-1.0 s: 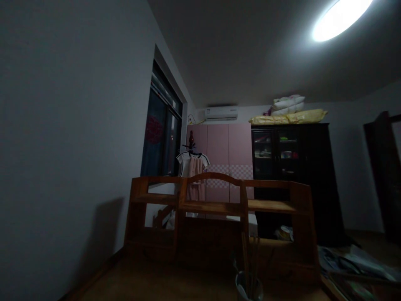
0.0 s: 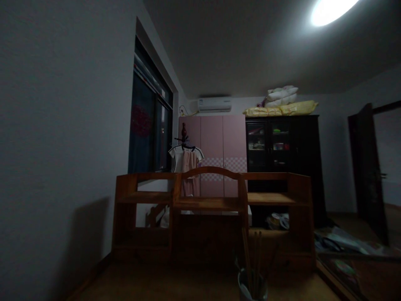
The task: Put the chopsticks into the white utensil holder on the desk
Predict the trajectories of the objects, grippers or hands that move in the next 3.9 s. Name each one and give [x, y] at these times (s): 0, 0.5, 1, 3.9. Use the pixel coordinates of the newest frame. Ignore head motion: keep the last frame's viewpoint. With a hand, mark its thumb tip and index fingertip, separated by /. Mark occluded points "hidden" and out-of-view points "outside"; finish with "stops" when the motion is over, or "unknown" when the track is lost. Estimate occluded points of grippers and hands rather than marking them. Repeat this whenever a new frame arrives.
white perforated utensil holder: [253, 290] [253, 290] [253, 290] outside
bunch of wooden chopsticks: [254, 261] [254, 261] [254, 261] [215, 270]

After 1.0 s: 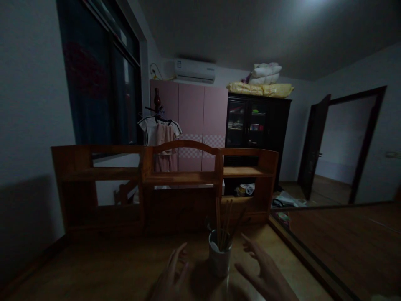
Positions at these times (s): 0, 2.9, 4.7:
white perforated utensil holder: [220, 255] [205, 266] [205, 286]
bunch of wooden chopsticks: [224, 223] [188, 236] hidden
right hand: [242, 263]/[243, 236] [200, 280]/[205, 247] [207, 263]/[195, 278]

